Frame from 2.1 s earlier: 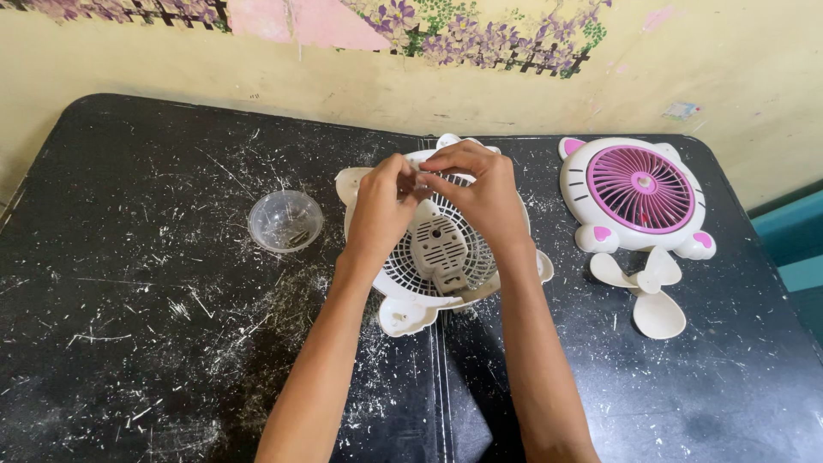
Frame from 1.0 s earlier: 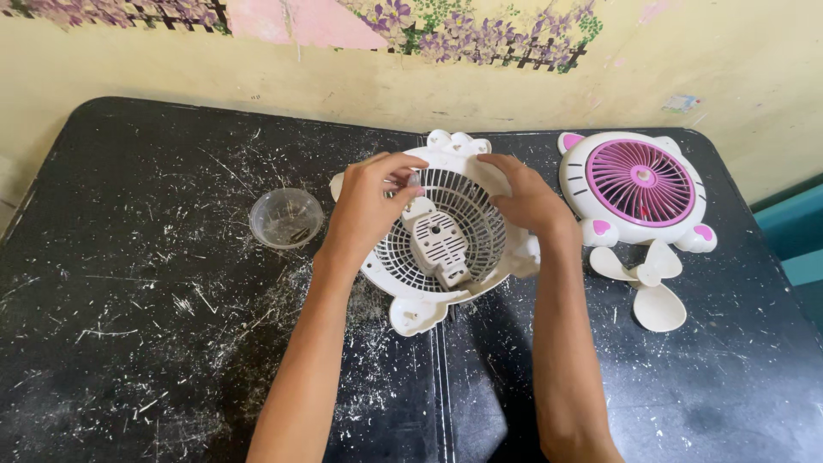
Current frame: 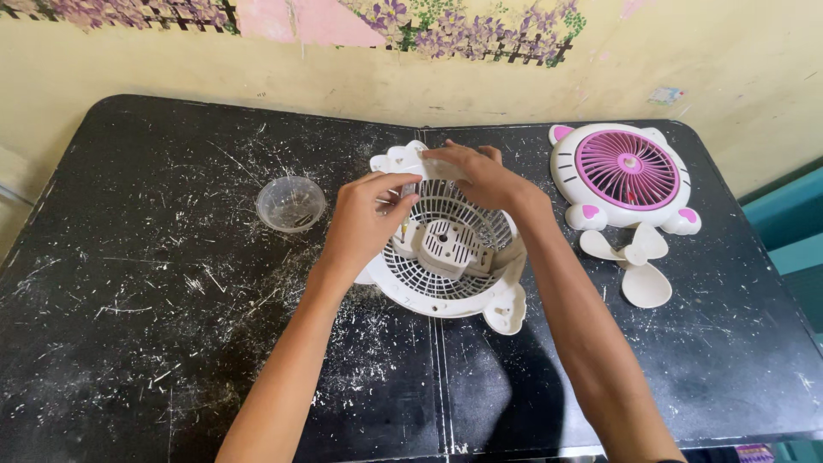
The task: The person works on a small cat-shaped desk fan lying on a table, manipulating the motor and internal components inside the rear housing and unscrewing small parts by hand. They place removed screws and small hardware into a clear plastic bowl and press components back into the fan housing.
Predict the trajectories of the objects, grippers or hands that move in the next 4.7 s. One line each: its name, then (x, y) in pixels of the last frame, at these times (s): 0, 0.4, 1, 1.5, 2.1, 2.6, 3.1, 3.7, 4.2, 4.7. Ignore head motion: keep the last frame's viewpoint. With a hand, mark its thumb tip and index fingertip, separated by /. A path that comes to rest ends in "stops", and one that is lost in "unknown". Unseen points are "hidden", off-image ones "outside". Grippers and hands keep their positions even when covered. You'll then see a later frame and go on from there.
small screwdriver with clear handle: (396, 194) (391, 194) (402, 194) (412, 193) (415, 203) (406, 206) stops
left hand: (416, 200)/(418, 177) (417, 200)/(423, 170) (410, 208)/(419, 194) (417, 200)/(420, 177) (419, 217)/(412, 208) (416, 224)/(410, 207) (411, 223)/(406, 209) (414, 224)/(416, 212) (408, 227)/(418, 202) (412, 224)/(419, 211)
right hand: (466, 189)/(425, 156) (426, 226)/(412, 192) (432, 257)/(415, 224) (430, 200)/(419, 173) (428, 203)/(422, 191) (418, 213)/(414, 195) (416, 212)/(415, 197) (422, 218)/(425, 209) stops

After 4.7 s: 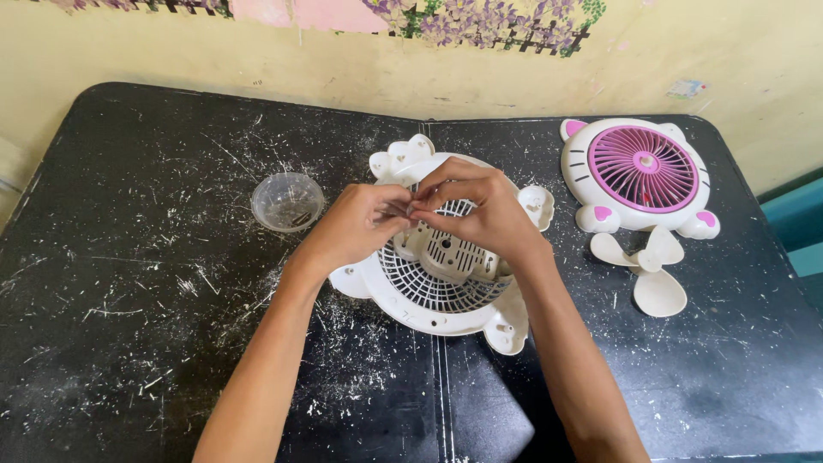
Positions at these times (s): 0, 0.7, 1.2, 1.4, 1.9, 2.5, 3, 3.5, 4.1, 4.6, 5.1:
left hand: (414, 225)/(422, 211) (415, 226)/(420, 205) (411, 226)/(400, 211) (408, 226)/(416, 209) (410, 223)/(408, 210) (421, 229)/(407, 215) (413, 223)/(427, 197) (429, 229)/(445, 208) (426, 224)/(409, 206) (403, 225)/(416, 201) (423, 226)/(433, 201)
right hand: (420, 219)/(421, 209) (423, 218)/(421, 206) (418, 219)/(419, 206) (415, 223)/(412, 209) (421, 219)/(421, 207) (417, 224)/(423, 206) (441, 205)/(437, 183) (454, 264)/(447, 226) (446, 278)/(448, 221) stops

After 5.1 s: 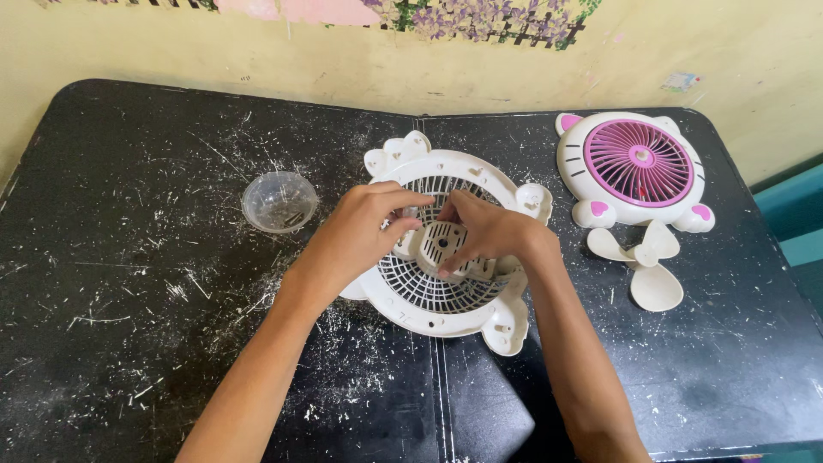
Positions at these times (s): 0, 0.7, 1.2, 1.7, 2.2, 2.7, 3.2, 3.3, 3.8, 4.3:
left hand: (419, 225)/(429, 199) (403, 222)/(415, 196) (425, 233)/(424, 210) (425, 227)/(427, 196) (421, 227)/(426, 200) (415, 228)/(436, 197) (415, 219)/(426, 191) (417, 221)/(419, 191) (421, 221)/(418, 197) (409, 221)/(422, 200)

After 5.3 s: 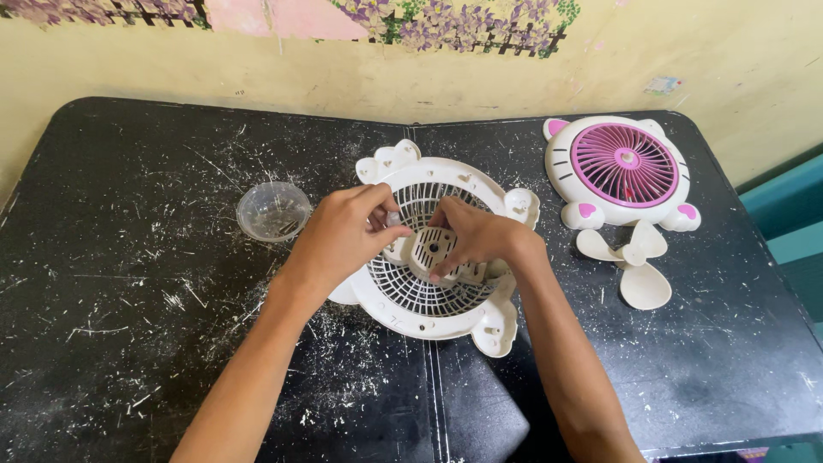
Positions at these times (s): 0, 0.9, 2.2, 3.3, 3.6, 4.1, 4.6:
small screwdriver with clear handle: (391, 220) (393, 224) (377, 222) (390, 212) (374, 212) (387, 210) (380, 211)
left hand: (408, 235)/(392, 215) (398, 235)/(413, 212) (375, 198)/(376, 219) (397, 220)/(395, 214) (395, 210)/(381, 210) (396, 213)/(403, 197) (396, 225)/(376, 210)

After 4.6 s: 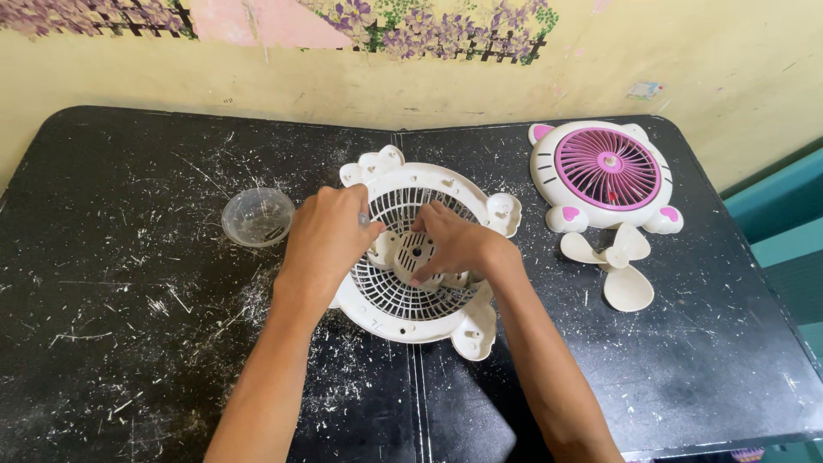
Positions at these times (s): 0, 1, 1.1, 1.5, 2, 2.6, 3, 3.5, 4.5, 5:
small screwdriver with clear handle: (365, 216) (367, 220) (369, 220) (366, 222) (373, 222) (379, 223) (331, 156) (234, 213) (264, 216) (265, 215)
left hand: (381, 230)/(361, 215) (374, 219)/(370, 217) (372, 226)/(375, 219) (379, 234)/(367, 220) (380, 235)/(381, 222) (386, 238)/(377, 229) (342, 166)/(332, 178) (252, 220)/(237, 215) (270, 219)/(261, 210) (269, 216)/(258, 207)
right hand: (415, 286)/(418, 231) (417, 286)/(421, 233) (416, 287)/(421, 232) (418, 287)/(421, 232) (416, 286)/(420, 231) (419, 283)/(422, 230) (409, 255)/(393, 214) (293, 220)/(272, 222) (318, 224)/(301, 228) (319, 220)/(299, 224)

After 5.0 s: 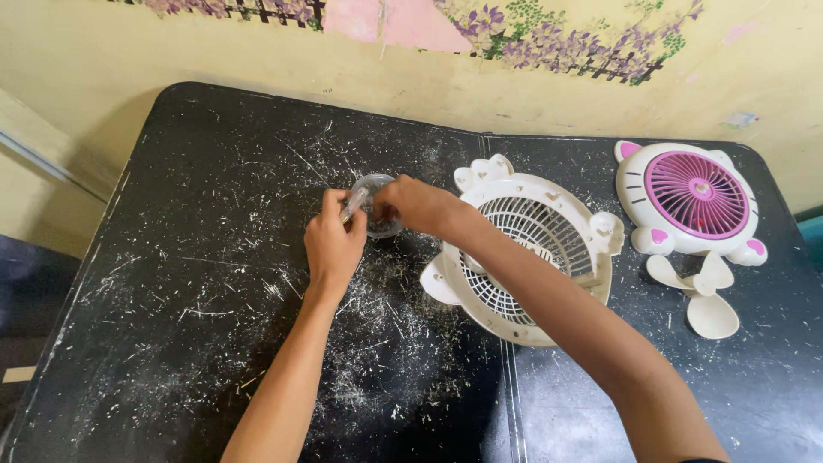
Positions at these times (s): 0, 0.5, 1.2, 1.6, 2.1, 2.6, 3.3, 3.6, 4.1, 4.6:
small screwdriver with clear handle: (352, 206) (352, 206) (351, 209) (353, 205) (320, 201) (382, 174) (425, 173) (454, 171) (460, 183) (476, 212)
tiny metal screw: hidden hidden hidden hidden (438, 208) (477, 227) (487, 247) (479, 244) (474, 237) hidden
left hand: (356, 207)/(346, 197) (357, 210)/(345, 198) (358, 213)/(346, 207) (360, 204)/(352, 193) (339, 203)/(320, 201) (392, 188)/(384, 176) (438, 187)/(435, 173) (466, 188)/(463, 173) (472, 201)/(467, 185) (484, 221)/(478, 200)
right hand: (400, 215)/(379, 216) (399, 220)/(375, 223) (379, 221)/(371, 214) (397, 221)/(385, 216) (452, 213)/(435, 205) (488, 234)/(478, 224) (495, 252)/(489, 245) (484, 246)/(482, 244) (479, 240)/(480, 233) (498, 244)/(483, 235)

